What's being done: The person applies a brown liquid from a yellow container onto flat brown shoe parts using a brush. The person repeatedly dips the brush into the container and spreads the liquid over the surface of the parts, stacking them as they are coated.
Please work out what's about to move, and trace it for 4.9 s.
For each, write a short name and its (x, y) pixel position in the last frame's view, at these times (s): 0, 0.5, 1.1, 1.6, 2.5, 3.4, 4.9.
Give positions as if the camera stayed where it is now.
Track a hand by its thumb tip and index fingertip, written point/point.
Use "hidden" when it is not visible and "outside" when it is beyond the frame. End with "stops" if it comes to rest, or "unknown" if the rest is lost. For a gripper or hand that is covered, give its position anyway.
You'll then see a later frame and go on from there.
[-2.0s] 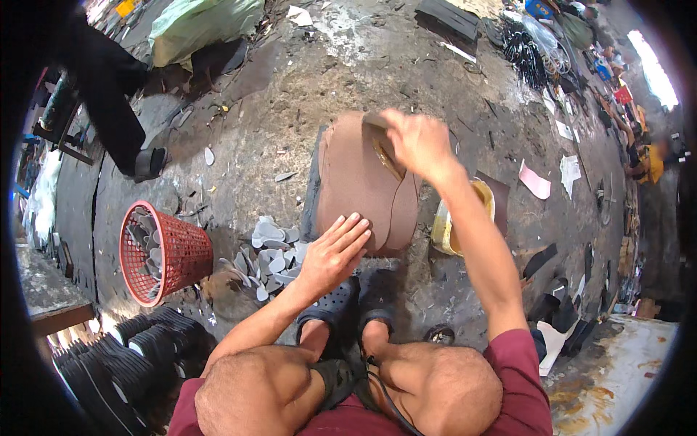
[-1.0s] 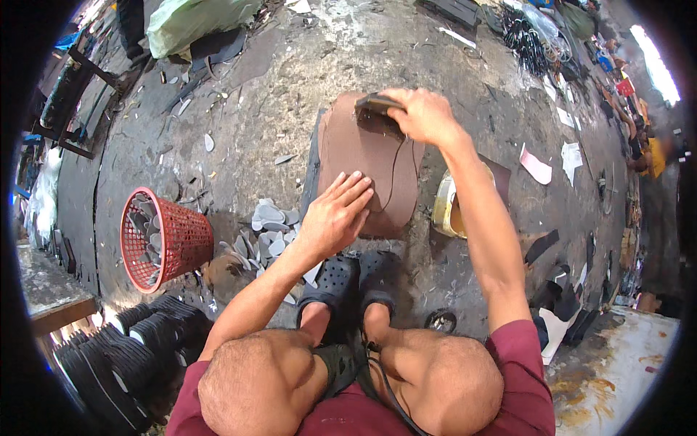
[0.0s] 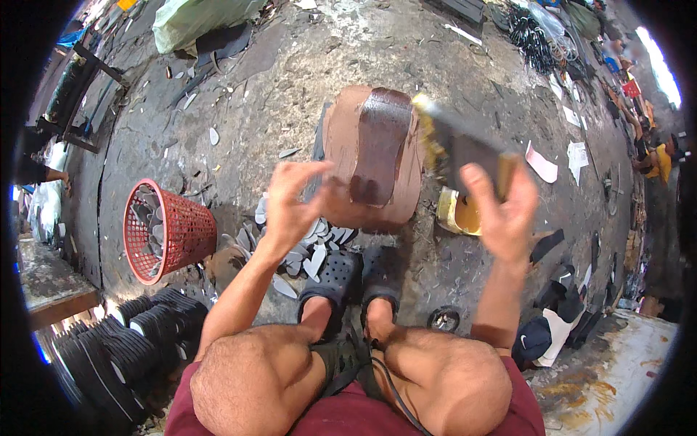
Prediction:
flat dark glue brush: (463, 149) (503, 131) (486, 120) (407, 105) (356, 91) (330, 205) (423, 128)
narrow brown insole piece: (380, 147) (386, 127) (283, 122) (291, 127) stops
left hand: (327, 187)/(328, 163) (372, 171)/(376, 161) (267, 163)/(274, 154) (364, 237)/(382, 210) (374, 232)/(390, 206) (389, 293)/(412, 273) (369, 222)/(390, 205)
right hand: (468, 168)/(475, 149) (506, 139)/(514, 127) (486, 123)/(496, 108) (409, 113)/(421, 98) (371, 97)/(359, 83) (350, 219)/(332, 204) (434, 132)/(426, 112)

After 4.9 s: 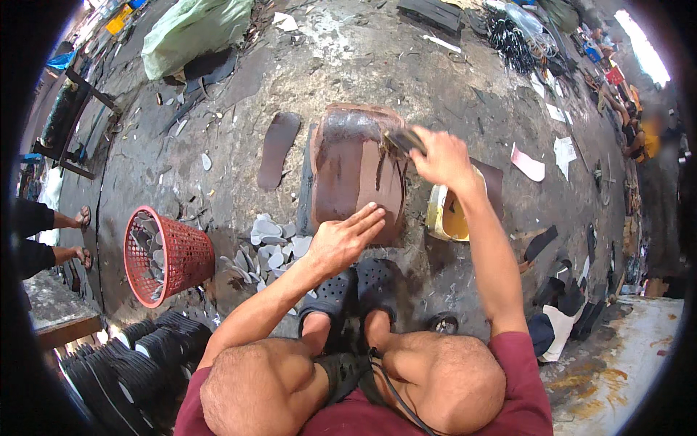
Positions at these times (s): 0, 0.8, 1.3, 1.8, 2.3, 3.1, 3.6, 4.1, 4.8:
flat dark glue brush: (403, 142) (396, 176) (366, 153) (485, 194) (486, 235) (359, 159) (367, 231) (515, 138) (507, 137)
wide brown shoe sheet: (357, 170) (357, 170) (357, 170) (357, 170) (357, 170) (357, 170) (357, 170) (362, 166) (342, 136)
left hand: (359, 237)/(377, 219) (343, 231)/(353, 214) (340, 231)/(343, 218) (342, 230)/(344, 209) (353, 237)/(361, 222) (328, 213)/(325, 201) (318, 208)/(316, 186) (357, 227)/(373, 199) (352, 139)/(354, 128)
right hand: (414, 145)/(405, 126) (412, 193)/(407, 172) (382, 161)/(371, 148) (483, 192)/(496, 180) (498, 242)/(497, 227) (378, 165)/(361, 153) (375, 247)/(358, 235) (509, 155)/(518, 142) (514, 145)/(520, 135)

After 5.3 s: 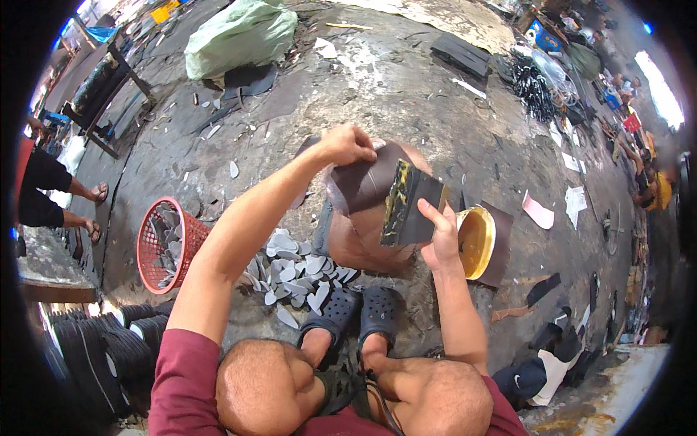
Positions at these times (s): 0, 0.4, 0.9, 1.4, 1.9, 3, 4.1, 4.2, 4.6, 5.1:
flat dark glue brush: (413, 205) (443, 178) (494, 185) (497, 238) (508, 251) (402, 144) (364, 189) (344, 217) (395, 199) (381, 151)
wide brown shoe sheet: (365, 180) (311, 88) (301, 170) stops
wide brown shoe sheet: (370, 227) (370, 227) (370, 227) (386, 190) (380, 202) stops
left hand: (371, 157)/(366, 148) (300, 57)/(299, 49) (294, 208)/(297, 204) (354, 191)/(334, 168) (356, 192)/(357, 165) (366, 268)/(381, 251) (378, 277)/(397, 249) (384, 304)/(401, 286) (395, 293)/(412, 272) (376, 272)/(389, 252)
right hand: (423, 201)/(420, 185) (454, 176)/(458, 163) (508, 188)/(514, 172) (501, 239)/(512, 228) (515, 250)/(523, 240) (402, 152)/(410, 135) (382, 197)/(368, 185) (363, 229)/(350, 216) (408, 216)/(407, 193) (402, 146)/(378, 141)

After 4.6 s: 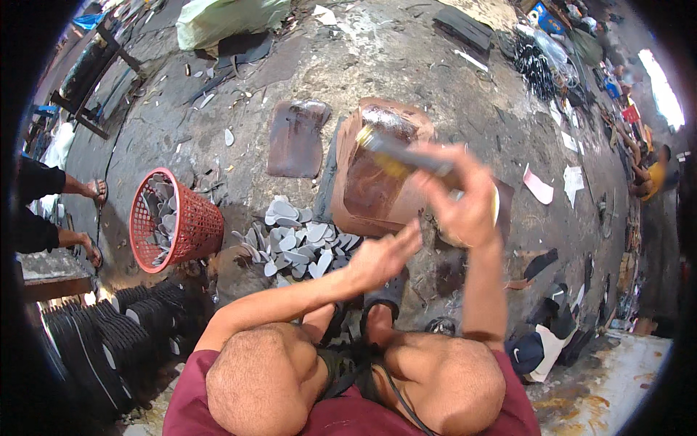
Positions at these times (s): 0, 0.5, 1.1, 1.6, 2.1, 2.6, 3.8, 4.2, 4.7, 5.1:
flat dark glue brush: (405, 158) (380, 114) (436, 152) (422, 139) (422, 146) (380, 166) (518, 142) (509, 139) (441, 106) (419, 132)
wide brown shoe sheet: (379, 171) (379, 171) (379, 171) (379, 171) (379, 171) (379, 171) (371, 52) (297, 96) (295, 139) (295, 139)
left hand: (397, 261)/(414, 238) (378, 239)/(391, 218) (384, 230)/(390, 218) (382, 217)/(388, 204) (378, 236)/(391, 218) (363, 231)/(374, 219) (348, 16)/(350, 9) (290, 131)/(299, 121) (368, 215)/(386, 183) (361, 237)/(380, 215)
right hand: (418, 176)/(418, 151) (403, 109)/(378, 104) (449, 162)/(438, 145) (430, 150)/(432, 128) (434, 159)/(427, 141) (394, 175)/(380, 161) (521, 145)/(526, 135) (513, 139)/(518, 129) (441, 97)/(447, 83) (421, 140)/(434, 126)

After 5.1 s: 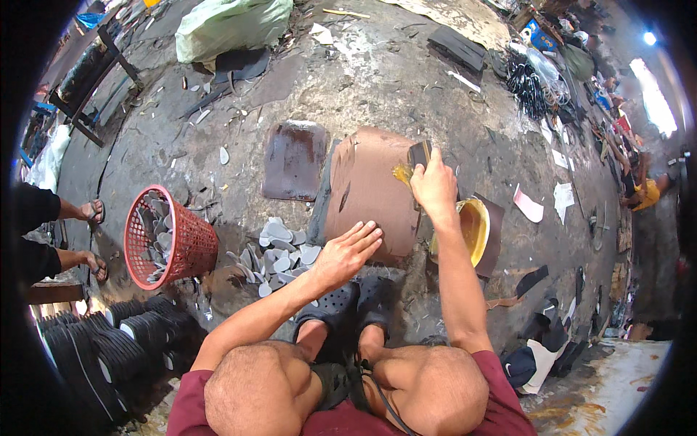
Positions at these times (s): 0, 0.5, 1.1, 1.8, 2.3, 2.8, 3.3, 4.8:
flat dark glue brush: (419, 159) (308, 207) (375, 146) (431, 138) (387, 135) (424, 197) (412, 188) (417, 231)
left hand: (360, 261)/(378, 240) (358, 261)/(375, 244) (368, 253)/(383, 230) (386, 248)/(403, 227) (379, 259)/(395, 240) (377, 254)/(396, 233) (368, 257)/(397, 235) (324, 225)/(331, 210)
right hand: (420, 167)/(434, 154) (329, 204)/(304, 194) (375, 176)/(359, 160) (440, 151)/(438, 127) (404, 142)/(379, 136) (435, 205)/(425, 188) (421, 196)/(420, 176) (423, 267)/(428, 242)

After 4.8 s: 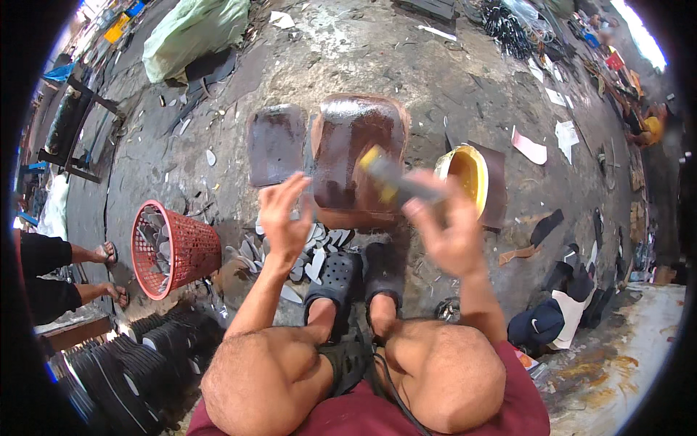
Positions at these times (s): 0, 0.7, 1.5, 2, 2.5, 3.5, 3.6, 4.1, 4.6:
flat dark glue brush: (397, 181) (486, 157) (485, 179) (498, 214) (473, 81) (339, 96) (357, 101) (335, 151) (385, 108)
wide brown shoe sheet: (357, 155) (317, 33) (281, 139) stops
left hand: (308, 195)/(311, 178) (276, 26)/(273, 17) (348, 196)/(356, 178) (350, 207)/(360, 184) (361, 199)/(371, 179) (357, 231)/(373, 198) (360, 230)/(377, 196) (367, 224)/(382, 195) (385, 221)/(397, 194)
right hand: (411, 219)/(411, 191) (489, 160)/(496, 154) (485, 180)/(498, 169) (506, 218)/(506, 199) (479, 81)/(489, 60) (347, 120)/(327, 109) (367, 113)/(352, 101) (353, 153)/(338, 143) (397, 125)/(382, 106)

